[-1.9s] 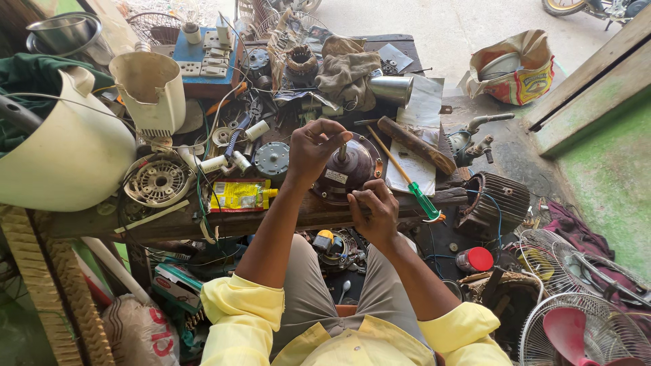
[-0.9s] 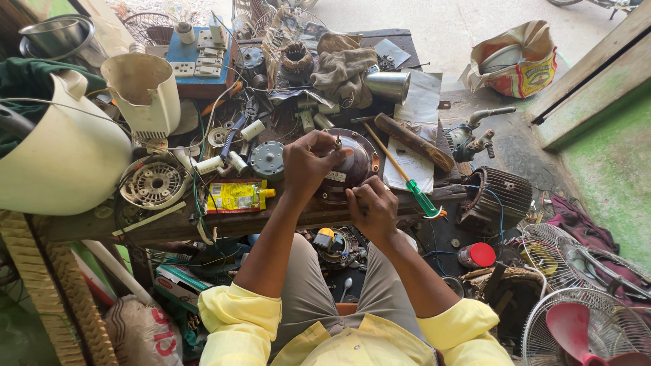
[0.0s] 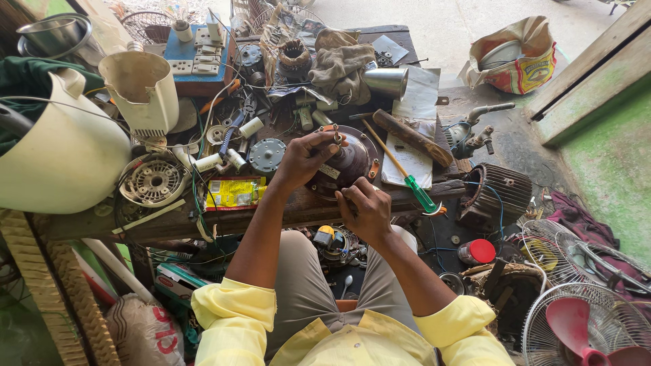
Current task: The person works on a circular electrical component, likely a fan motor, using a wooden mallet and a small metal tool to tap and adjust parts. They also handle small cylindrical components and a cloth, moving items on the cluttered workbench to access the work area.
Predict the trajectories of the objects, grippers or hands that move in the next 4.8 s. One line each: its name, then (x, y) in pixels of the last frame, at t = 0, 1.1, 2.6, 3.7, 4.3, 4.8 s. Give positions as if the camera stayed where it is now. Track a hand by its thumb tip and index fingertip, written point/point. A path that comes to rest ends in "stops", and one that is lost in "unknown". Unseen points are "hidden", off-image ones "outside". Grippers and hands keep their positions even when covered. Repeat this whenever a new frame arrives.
left hand: (336, 148)/(341, 136) (341, 155)/(348, 138) (341, 153)/(346, 142) (343, 153)/(335, 128) (344, 151)/(336, 143) (347, 154)/(332, 149)

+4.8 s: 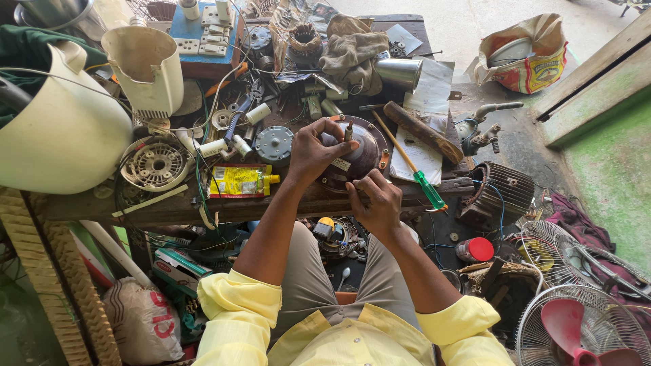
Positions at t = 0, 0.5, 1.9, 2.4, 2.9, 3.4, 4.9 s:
left hand: (357, 147)/(341, 140) (330, 134)/(328, 128) (345, 131)/(351, 122) (354, 135)/(345, 127) (350, 137)/(356, 129) (354, 137)/(346, 128) (316, 165)/(317, 175)
right hand: (348, 183)/(355, 186) (361, 232)/(364, 222) (372, 238)/(372, 232) (369, 236)/(369, 229) (367, 236)/(366, 229) (367, 237)/(366, 229) (367, 178)/(367, 173)

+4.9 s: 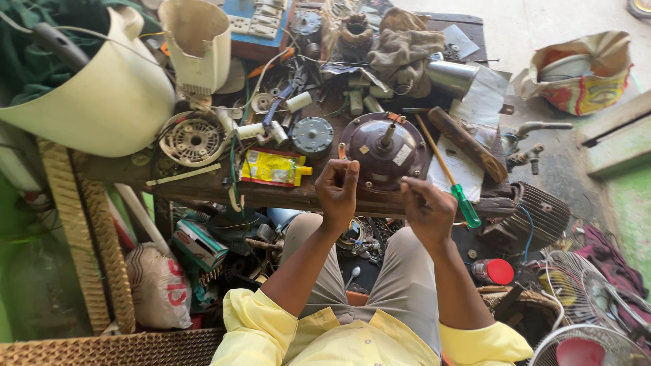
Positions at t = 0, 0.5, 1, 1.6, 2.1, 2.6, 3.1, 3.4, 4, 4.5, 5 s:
left hand: (355, 164)/(353, 173) (356, 162)/(356, 171) (357, 162)/(356, 170) (356, 162)/(356, 171) (356, 161)/(355, 172) (354, 163)/(353, 168) (354, 165)/(343, 156) (353, 159)/(344, 151) (381, 151)/(373, 142) (404, 139)/(392, 130) (391, 137)/(402, 126)
right hand: (404, 185)/(406, 179) (390, 141)/(391, 122) (383, 135)/(393, 127) (386, 135)/(383, 128) (391, 141)/(402, 138) (420, 159)/(427, 160) (417, 176)/(419, 171) (417, 182)/(418, 173) stops

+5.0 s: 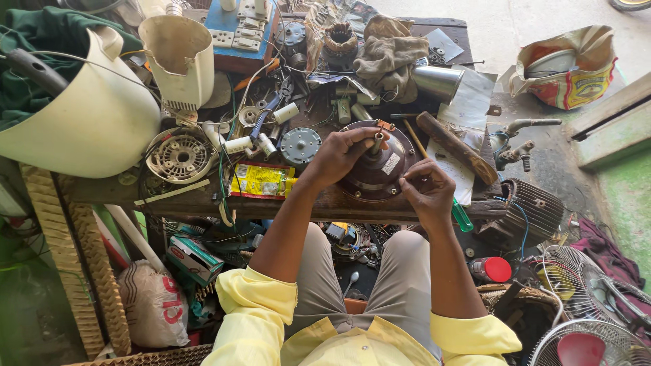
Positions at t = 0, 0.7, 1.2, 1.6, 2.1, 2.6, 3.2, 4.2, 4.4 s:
thick wooden stick (mallet): (457, 148) (451, 147) (425, 181) (446, 157) (396, 232) (389, 232) (398, 224) (407, 228) (405, 229)
left hand: (374, 141)/(384, 130) (378, 151)/(378, 135) (394, 145)/(386, 132) (382, 147)/(370, 142) (370, 145)/(378, 135) (368, 150)/(371, 135) (384, 161)/(352, 98) (382, 153)/(380, 142) (396, 156)/(391, 120)
right hand: (401, 181)/(408, 179) (451, 161)/(468, 140) (418, 208)/(441, 190) (436, 183)/(466, 164) (378, 250)/(404, 238) (375, 245)/(390, 232) (384, 240)/(403, 229) (388, 241)/(412, 230) (387, 244)/(411, 235)

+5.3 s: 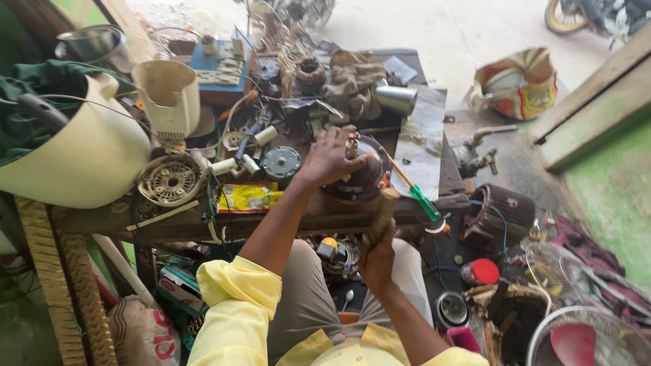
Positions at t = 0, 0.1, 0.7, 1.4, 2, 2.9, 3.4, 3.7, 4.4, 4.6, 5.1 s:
thick wooden stick (mallet): (381, 220) (389, 223) (389, 218) (390, 217) (391, 217) (389, 220) (391, 219) (392, 221) (372, 219) (371, 220) (360, 223)
left hand: (369, 160)/(350, 126) (369, 160)/(352, 127) (363, 157)/(356, 143) (368, 159)/(348, 150) (362, 164)/(353, 143) (359, 161)/(343, 156) (348, 151)/(342, 133) (350, 175)/(327, 146) (366, 166)/(361, 144) stops
right hand: (368, 238)/(392, 221) (374, 240)/(394, 223) (376, 239)/(399, 224) (374, 238)/(399, 223) (375, 238)/(401, 225) (373, 240)/(398, 227) (375, 241)/(400, 227) (377, 241)/(401, 227) (361, 238)/(380, 221) (358, 236)/(379, 220) (357, 239)/(364, 226)

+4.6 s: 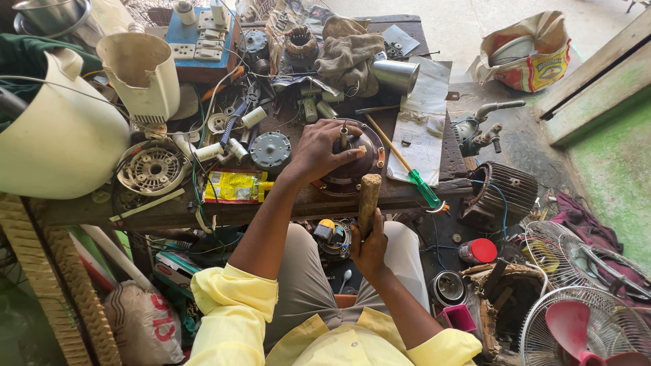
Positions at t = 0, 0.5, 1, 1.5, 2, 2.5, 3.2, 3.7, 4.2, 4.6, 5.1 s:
thick wooden stick (mallet): (368, 208) (356, 211) (374, 217) (377, 209) (379, 202) (384, 192) (386, 192) (397, 194) (387, 193) (399, 192) (390, 192)
left hand: (363, 155)/(359, 132) (363, 153)/(358, 131) (360, 155)/(341, 103) (350, 150)/(351, 124) (348, 143)/(349, 133) (354, 162)/(353, 122) (347, 144)/(350, 135) (349, 148)/(343, 137) (350, 147)/(341, 136) (346, 145)/(348, 134) (353, 142)/(349, 127)
right hand: (355, 225)/(377, 208) (353, 228)/(361, 215) (365, 234)/(384, 220) (366, 227)/(387, 213) (367, 222)/(391, 208) (372, 215)/(397, 199) (373, 216)/(398, 198) (383, 218)/(408, 202) (374, 218)/(399, 200) (383, 215)/(416, 201) (378, 217)/(401, 198)

